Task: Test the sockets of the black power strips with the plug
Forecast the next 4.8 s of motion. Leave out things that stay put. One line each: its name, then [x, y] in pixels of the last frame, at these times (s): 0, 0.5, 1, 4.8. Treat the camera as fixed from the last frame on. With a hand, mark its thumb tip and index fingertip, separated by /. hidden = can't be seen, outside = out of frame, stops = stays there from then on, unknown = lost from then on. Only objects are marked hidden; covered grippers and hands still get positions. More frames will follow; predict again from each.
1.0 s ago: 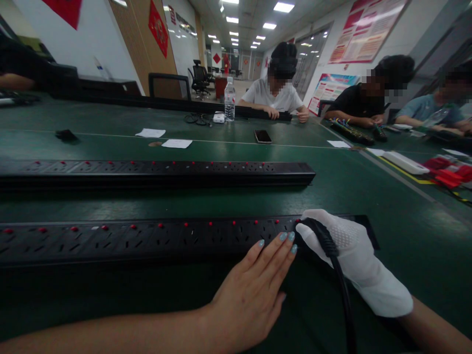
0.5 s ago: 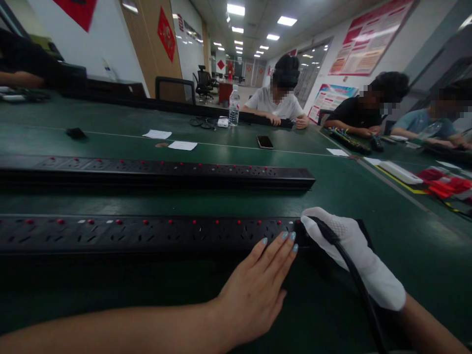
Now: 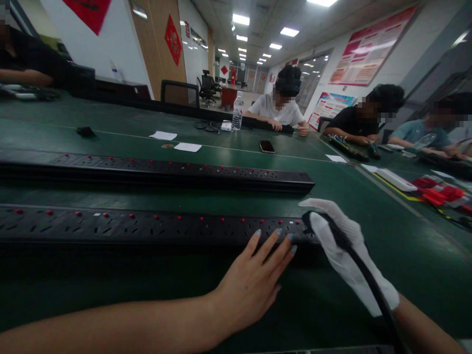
black power plug with cable: [322, 223] [299, 230] hidden [294, 232]
left hand: [284, 284]/[296, 251] [273, 283]/[282, 245] [272, 278]/[283, 245] [266, 278]/[280, 245]
right hand: [314, 215]/[309, 208] [291, 219]/[291, 215] unknown

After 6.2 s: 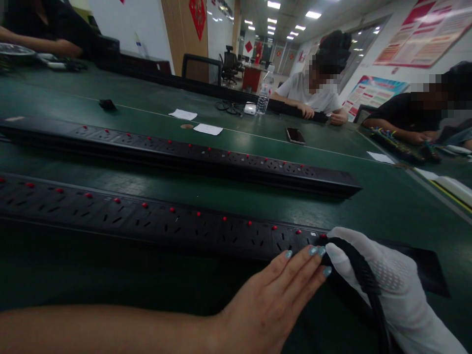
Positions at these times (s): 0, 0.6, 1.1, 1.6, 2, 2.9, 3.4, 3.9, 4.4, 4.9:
black power plug with cable: [347, 256] [351, 253] [386, 237] [323, 247] [327, 254] [321, 257] [323, 258] [320, 255] stops
left hand: [296, 305]/[325, 271] [304, 307]/[325, 271] [305, 310]/[325, 270] [302, 323]/[307, 279] [298, 319]/[299, 275] [263, 279]/[300, 249] [272, 272]/[295, 239] [272, 244]/[293, 227] [274, 232]/[290, 232] [274, 232]/[291, 232]
right hand: [336, 251]/[335, 232] [348, 247]/[342, 232] [370, 226]/[352, 219] [316, 229]/[309, 225] [316, 243]/[313, 231] [306, 244]/[307, 235] [307, 243]/[308, 235] [305, 245]/[307, 236] stops

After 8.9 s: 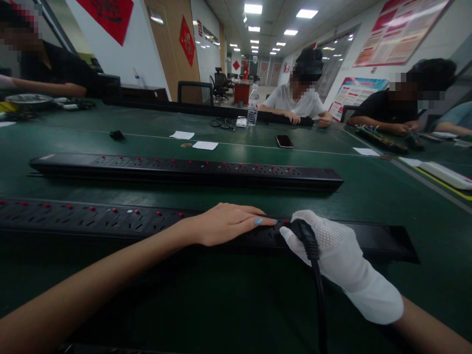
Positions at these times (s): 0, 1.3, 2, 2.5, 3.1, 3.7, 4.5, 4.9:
black power plug with cable: [305, 234] [313, 226] [282, 230] [286, 228] [279, 235] stops
left hand: [261, 220]/[278, 222] [253, 252]/[263, 223] [253, 252]/[259, 222] [252, 252]/[258, 221] [252, 251]/[262, 220] [252, 251]/[262, 221] [251, 251]/[264, 222] [251, 250]/[266, 223]
right hand: [287, 232]/[295, 228] [299, 213]/[293, 220] [272, 219]/[273, 213] [272, 219]/[275, 221] [270, 233]/[272, 216] stops

